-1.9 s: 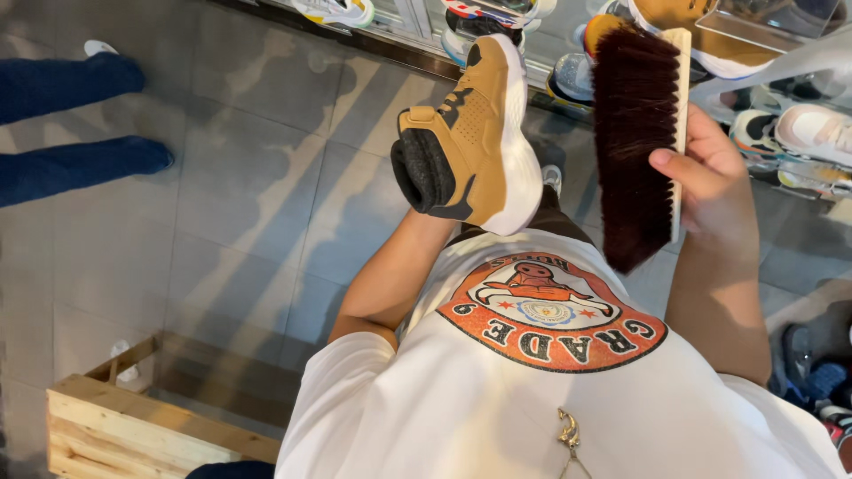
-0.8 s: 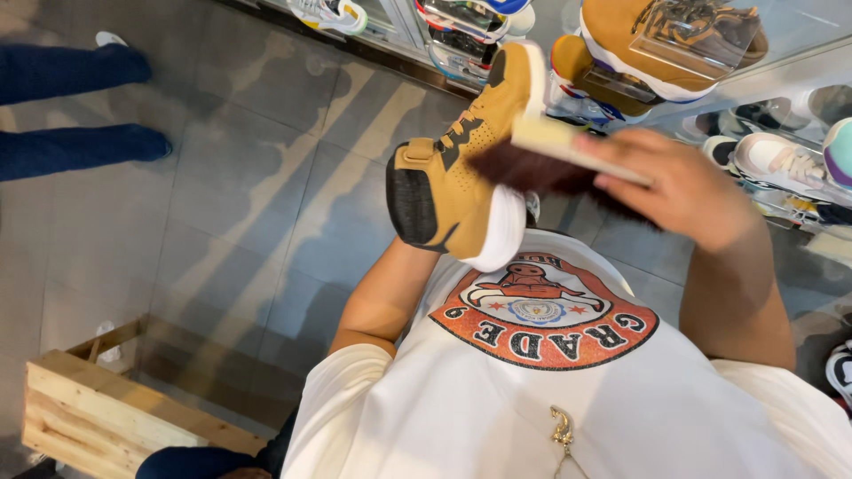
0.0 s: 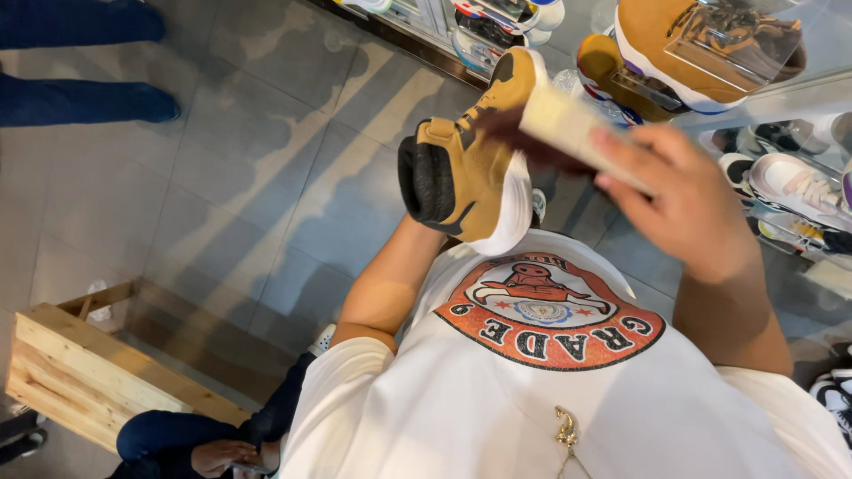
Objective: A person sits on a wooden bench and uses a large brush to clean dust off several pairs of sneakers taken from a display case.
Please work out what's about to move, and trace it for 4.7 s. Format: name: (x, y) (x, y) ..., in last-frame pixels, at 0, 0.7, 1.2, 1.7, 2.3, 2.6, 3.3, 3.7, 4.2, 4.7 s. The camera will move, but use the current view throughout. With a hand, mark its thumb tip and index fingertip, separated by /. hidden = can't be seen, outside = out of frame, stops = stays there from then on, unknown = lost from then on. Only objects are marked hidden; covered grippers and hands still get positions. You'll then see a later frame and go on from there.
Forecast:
tan and black high-top sneaker: (477, 162) (475, 147) (479, 154) (449, 165) (442, 162) (442, 161) (451, 160) (452, 168) (476, 163) (486, 156)
large wooden brush with dark bristles: (570, 137) (528, 191) (536, 181) (556, 130) (552, 131) (546, 144) (541, 169) (607, 85) (597, 100) (579, 93)
left hand: (488, 160)/(519, 136) (497, 182)/(441, 147) (464, 128)/(487, 113) (463, 168)/(459, 126) (418, 147)/(461, 111) (442, 152)/(467, 97) (440, 140)/(464, 110) (438, 172)/(450, 132) (469, 137)/(470, 105) (481, 133)/(468, 107)
right hand: (608, 184)/(597, 144) (582, 210)/(542, 196) (583, 213)/(554, 177) (595, 185)/(574, 142) (592, 169)/(574, 126) (594, 195)/(567, 155) (586, 209)/(567, 171) (627, 145)/(633, 93) (626, 157)/(624, 109) (622, 149)/(598, 109)

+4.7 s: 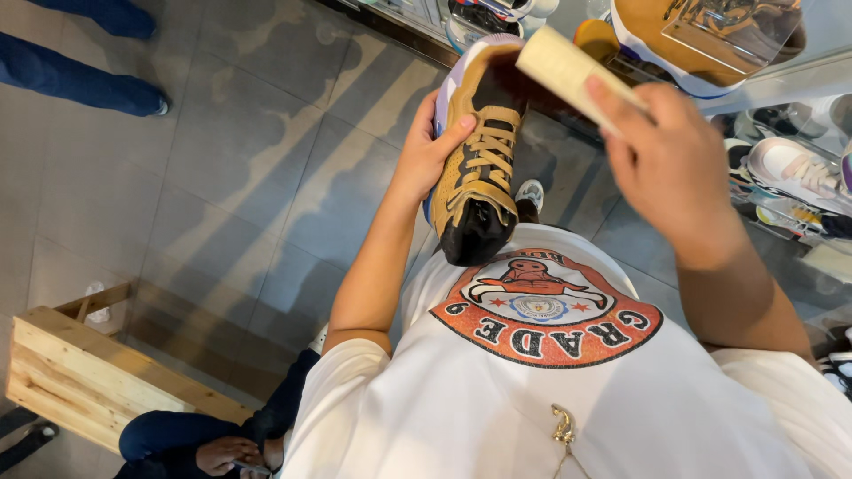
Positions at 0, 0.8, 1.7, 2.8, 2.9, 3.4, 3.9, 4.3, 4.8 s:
tan and black high-top sneaker: (479, 149) (496, 148) (475, 145) (478, 153) (473, 159) (476, 148) (421, 128) (390, 125) (388, 116)
large wooden brush with dark bristles: (572, 82) (537, 92) (549, 89) (522, 66) (491, 126) (482, 90) (519, 177) (493, 139) (522, 109)
left hand: (472, 125)/(459, 99) (440, 107)/(490, 106) (424, 121)/(458, 109) (432, 139)/(434, 101) (417, 141)/(431, 103) (416, 120)/(442, 101) (365, 120)/(368, 104) (337, 108)/(334, 108) (332, 136)/(332, 117)
right hand: (618, 140)/(592, 98) (594, 120)/(565, 88) (617, 107)/(568, 96) (581, 110)/(536, 83) (544, 153)/(500, 132) (542, 122)/(492, 102) (576, 188)/(523, 177) (551, 168)/(510, 150) (581, 156)/(542, 123)

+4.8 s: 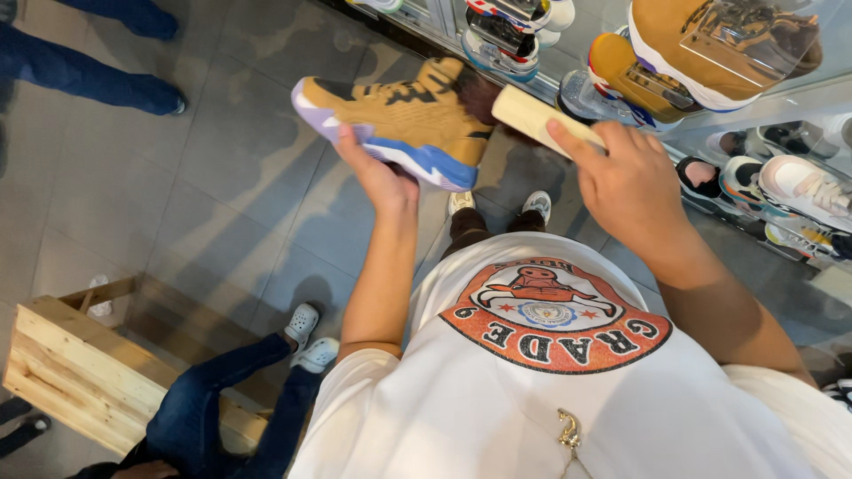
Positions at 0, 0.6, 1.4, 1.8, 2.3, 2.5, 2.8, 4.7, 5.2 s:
tan and black high-top sneaker: (402, 120) (388, 113) (384, 106) (393, 101) (410, 91) (391, 91) (428, 90) (443, 163) (444, 177)
large wooden brush with dark bristles: (535, 117) (528, 121) (555, 129) (541, 142) (518, 150) (536, 159) (473, 148) (569, 149) (600, 74)
left hand: (347, 137)/(347, 119) (317, 115)/(345, 103) (289, 119)/(331, 107) (310, 127)/(349, 109) (319, 105)/(363, 110) (316, 116)/(340, 120) (391, 109)/(351, 125) (458, 159)/(493, 169) (447, 135)/(490, 160)
right hand: (593, 166)/(555, 131) (572, 173)/(552, 145) (596, 170)/(576, 146) (586, 179)/(564, 162) (567, 182)/(539, 164) (577, 185)/(551, 170) (525, 174)/(486, 157) (623, 184)/(610, 162) (644, 124)/(635, 89)

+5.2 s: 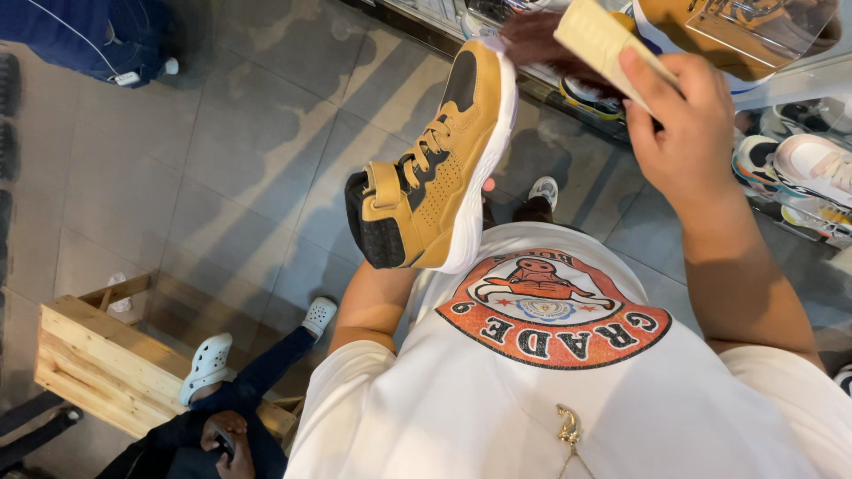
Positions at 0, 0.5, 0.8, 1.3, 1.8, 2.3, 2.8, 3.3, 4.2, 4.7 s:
tan and black high-top sneaker: (437, 166) (430, 158) (448, 144) (449, 139) (456, 141) (427, 122) (421, 98) (381, 88) (397, 85) (408, 98)
large wooden brush with dark bristles: (592, 53) (520, 121) (579, 61) (567, 26) (516, 21) (539, 77) (551, 96) (549, 118) (527, 97) (542, 79)
left hand: (439, 123)/(482, 147) (418, 102)/(477, 102) (410, 106)/(451, 110) (414, 98)/(436, 100) (420, 95)/(439, 103) (372, 92)/(395, 82) (367, 83)/(407, 70) (328, 85)/(356, 66) (350, 83)/(361, 70) (369, 92)/(345, 99)
right hand: (640, 105)/(628, 69) (567, 155)/(555, 124) (604, 122)/(611, 69) (598, 82)/(583, 34) (587, 58)/(535, 30) (587, 130)/(567, 80) (603, 156)/(586, 114) (605, 167)/(572, 133) (579, 148)/(550, 121) (586, 140)/(574, 104)

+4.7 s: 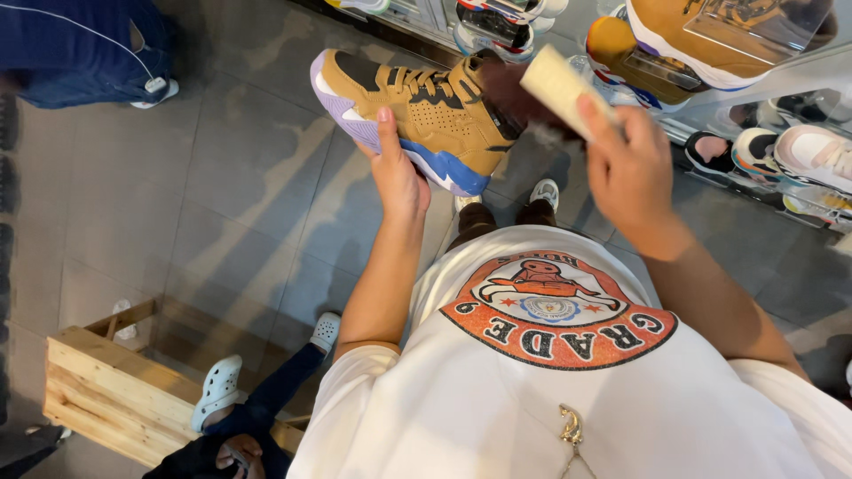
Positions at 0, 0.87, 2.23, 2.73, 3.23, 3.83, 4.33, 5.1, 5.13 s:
tan and black high-top sneaker: (419, 117) (458, 136) (487, 143) (481, 142) (485, 145) (528, 120) (709, 148) outside outside
large wooden brush with dark bristles: (552, 93) (665, 109) hidden (750, 75) outside (711, 198) (796, 241) outside outside
left hand: (384, 115)/(356, 121) (381, 121)/(424, 102) (450, 112)/(495, 107) (446, 115)/(486, 105) (447, 116)/(481, 111) (482, 106)/(500, 117) (660, 157)/(648, 132) outside/(765, 10) outside/(768, 1)
right hand: (599, 149)/(587, 115) (680, 155)/(718, 102) unknown

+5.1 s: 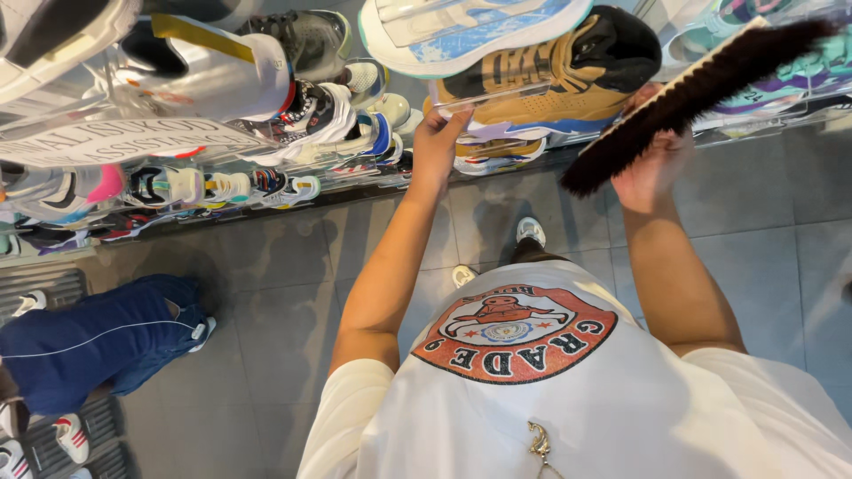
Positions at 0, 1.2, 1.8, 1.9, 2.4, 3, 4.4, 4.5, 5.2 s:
tan and black high-top sneaker: (549, 80) (502, 79) (501, 77) (502, 76) (505, 81) (505, 81) hidden hidden hidden
large wooden brush with dark bristles: (692, 101) (629, 72) (626, 88) (630, 90) (602, 117) (599, 115) (590, 233) (569, 233) (423, 283)
tan lace-up boot with white sole: (499, 146) (499, 146) (499, 146) (499, 146) (499, 146) (511, 124) (491, 237) (463, 244) (328, 342)
left hand: (472, 113)/(470, 117) (439, 105)/(441, 108) (435, 104)/(442, 111) (422, 105)/(443, 111) (438, 116)/(416, 116) (455, 118)/(448, 119) (427, 222)/(440, 231) (397, 230)/(417, 237) (294, 336)/(324, 310)
right hand: (666, 113)/(650, 108) (621, 98)/(608, 80) (625, 108)/(607, 87) (627, 114)/(610, 94) (598, 132)/(582, 102) (600, 130)/(576, 119) (608, 241)/(598, 247) (583, 244)/(573, 253) (443, 303)/(431, 273)

